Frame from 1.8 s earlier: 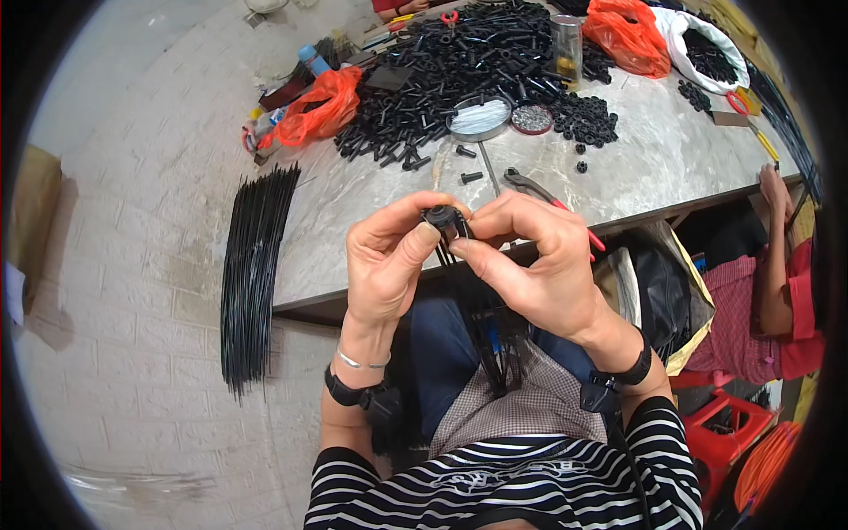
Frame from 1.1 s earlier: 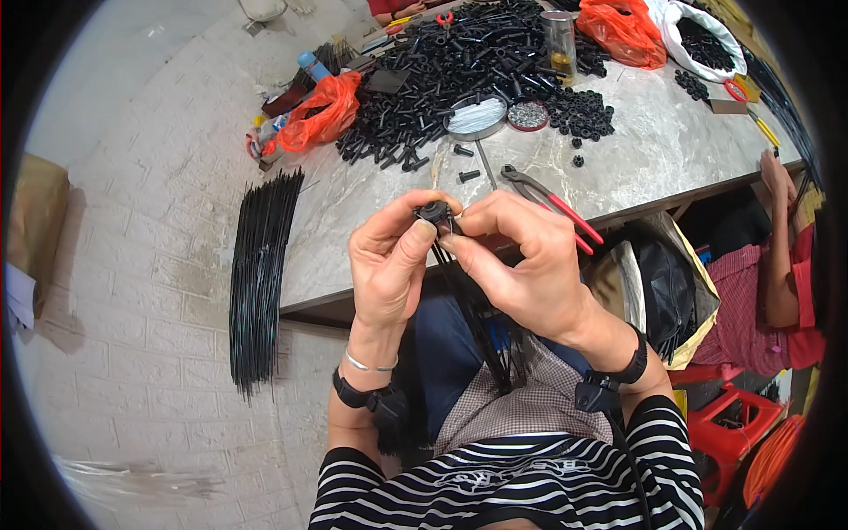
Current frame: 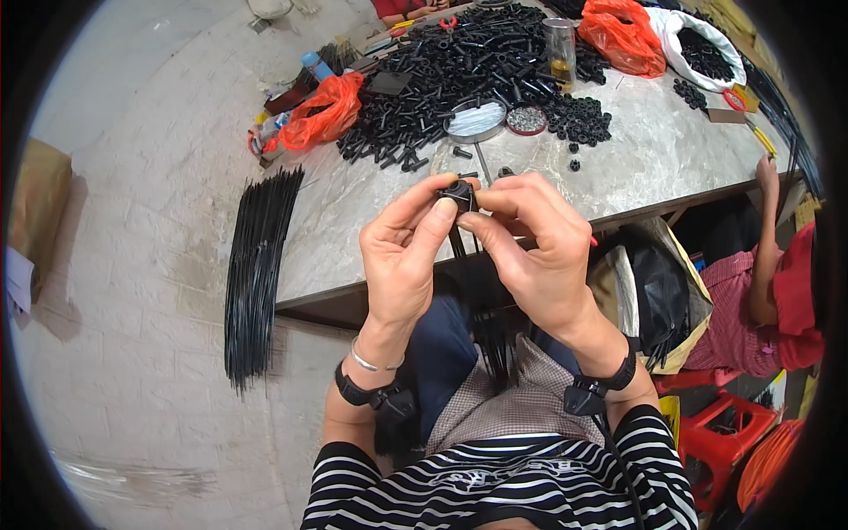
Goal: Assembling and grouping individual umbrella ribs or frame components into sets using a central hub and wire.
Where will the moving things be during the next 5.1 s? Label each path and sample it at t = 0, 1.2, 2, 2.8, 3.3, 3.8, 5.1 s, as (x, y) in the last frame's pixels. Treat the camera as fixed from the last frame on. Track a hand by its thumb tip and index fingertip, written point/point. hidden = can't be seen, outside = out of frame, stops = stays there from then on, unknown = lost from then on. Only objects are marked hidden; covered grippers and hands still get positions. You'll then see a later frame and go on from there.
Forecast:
black umbrella rib set wired to a hub: (474, 272) (493, 285) (489, 282) (458, 303) (436, 305) (409, 340) (498, 288)
left hand: (446, 207)/(450, 175) (492, 230)/(487, 166) (484, 221)/(487, 186) (443, 234)/(438, 191) (418, 237)/(412, 194) (383, 279)/(398, 227) (508, 290)/(503, 263)
right hand: (473, 220)/(485, 205) (500, 251)/(493, 210) (485, 232)/(490, 224) (446, 249)/(468, 252) (427, 271)/(433, 255) (434, 293)/(443, 258) (523, 292)/(526, 280)

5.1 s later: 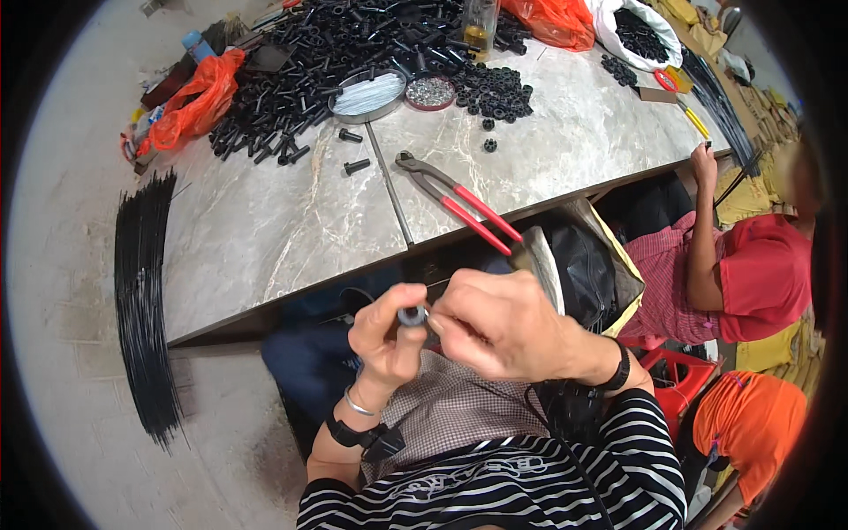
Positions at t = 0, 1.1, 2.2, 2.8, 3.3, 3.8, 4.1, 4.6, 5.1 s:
black umbrella rib set wired to a hub: (412, 318) (352, 274) (388, 299) (386, 296) (382, 295) (381, 299) (378, 293) (373, 297) (345, 276)
red-handled pincers: (460, 203) (424, 301) (453, 341) (455, 332) (451, 329) (452, 347) (440, 335) (437, 336) (451, 332)
left hand: (424, 318)/(414, 284) (320, 253)/(375, 251) (368, 272)/(407, 282) (362, 272)/(411, 282) (355, 271)/(399, 285) (346, 269)/(409, 290) (344, 260)/(410, 295) (345, 266)/(402, 294) (299, 250)/(369, 247)
right hand: (444, 320)/(447, 307) (464, 325)/(445, 295) (470, 390)/(473, 361) (474, 364)/(487, 327) (475, 371)/(480, 337) (499, 396)/(464, 390) (468, 376)/(449, 342) (466, 366)/(455, 336) (474, 347)/(466, 351)

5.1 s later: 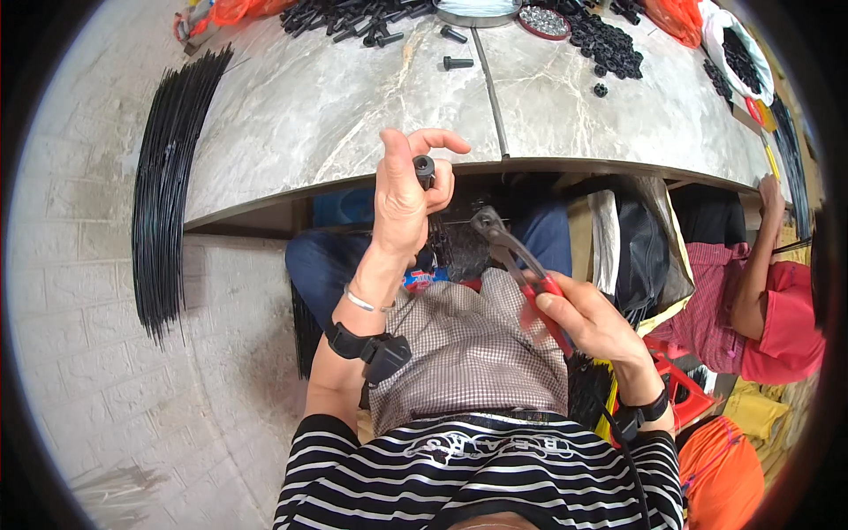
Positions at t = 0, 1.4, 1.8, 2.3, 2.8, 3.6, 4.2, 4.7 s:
black umbrella rib set wired to a hub: (424, 172) (443, 184) (442, 189) (439, 189) (441, 202) (411, 184) (454, 207) (453, 207)
red-handled pincers: (523, 268) (553, 116) stops
small metal fastener: hidden hidden hidden (549, 14) (564, 3) (532, 29) (471, 200) hidden
left hand: (381, 128)/(457, 149) (437, 196)/(469, 188) (437, 199)/(465, 196) (435, 201)/(462, 195) (438, 213)/(464, 205) (404, 200)/(440, 173) (437, 211)/(472, 173) (439, 211)/(474, 177)
right hand: (544, 291)/(526, 294) (544, 34)/(543, 31) (545, 32)/(549, 33) (553, 13)/(550, 16) (566, 1)/(561, 4) (538, 41)/(529, 46) (483, 203)/(470, 198) unknown

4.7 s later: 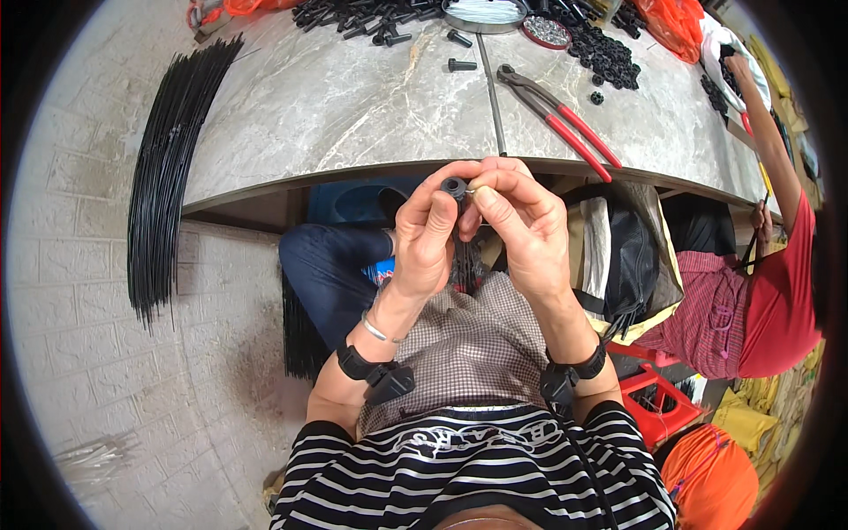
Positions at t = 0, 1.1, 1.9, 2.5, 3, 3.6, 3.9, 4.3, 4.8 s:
black umbrella rib set wired to a hub: (454, 195) (439, 194) (424, 191) (431, 209) (431, 206) (441, 204) (420, 187) (435, 209) (746, 273)
red-handled pincers: (555, 118) (548, 112) (494, 257) (503, 267) (508, 274) (508, 261) (514, 189) (544, 100) (549, 116)
left hand: (441, 196)/(475, 168) (417, 190)/(468, 178) (403, 153)/(461, 180) (416, 173)/(465, 209) (415, 173)/(467, 200) (420, 170)/(472, 196) (409, 153)/(463, 155) (433, 179)/(454, 215) (615, 349)/(630, 202)

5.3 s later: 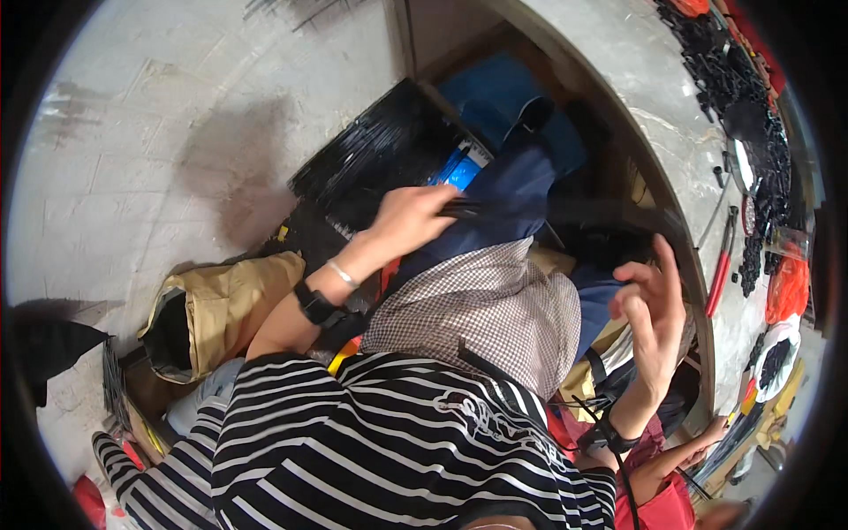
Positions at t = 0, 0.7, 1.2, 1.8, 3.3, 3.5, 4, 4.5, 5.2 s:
black umbrella rib set wired to a hub: (510, 209) (362, 173) (293, 92) (224, 59) (376, 164) hidden hidden hidden hidden
left hand: (459, 215)/(462, 197) (386, 175)/(379, 172) (373, 95)/(393, 109) (205, 14)/(254, 22) (362, 201)/(350, 198) (369, 226)/(363, 227) (425, 183)/(427, 172) (682, 151)/(685, 150) (649, 136)/(647, 135)
right hand: (628, 297)/(653, 243) (496, 266)/(486, 250) (363, 303)/(354, 290) (398, 253)/(402, 241) (509, 313)/(520, 305) (509, 317)/(520, 307) (538, 284)/(542, 273) (688, 276)/(695, 259) (713, 298)/(715, 294)

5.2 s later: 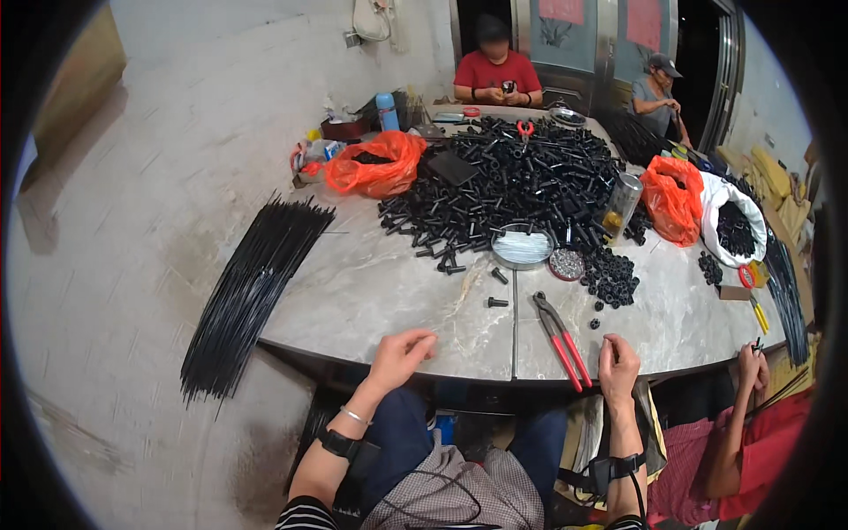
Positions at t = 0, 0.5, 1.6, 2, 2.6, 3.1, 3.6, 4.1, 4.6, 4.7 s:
bunch of loose black umbrella ribs: hidden hidden hidden hidden (237, 264) (318, 215) (374, 268) (381, 288) (384, 303) (396, 299)
left hand: (430, 344)/(434, 339) (294, 320)/(272, 298) (259, 303)/(249, 298) (257, 288)/(248, 284) (255, 245)/(245, 242) (320, 188)/(322, 193) (354, 221)/(360, 217) (361, 238)/(366, 237) (365, 240)/(379, 233) (383, 237)/(396, 229)
right hand: (609, 342)/(608, 338) (618, 338)/(616, 334) (613, 346)/(611, 342) (617, 343)/(616, 338) (619, 343)/(619, 336) (622, 289)/(611, 280) (611, 426)/(613, 416) (712, 507)/(714, 507) (715, 462)/(718, 460) (712, 451)/(717, 448)

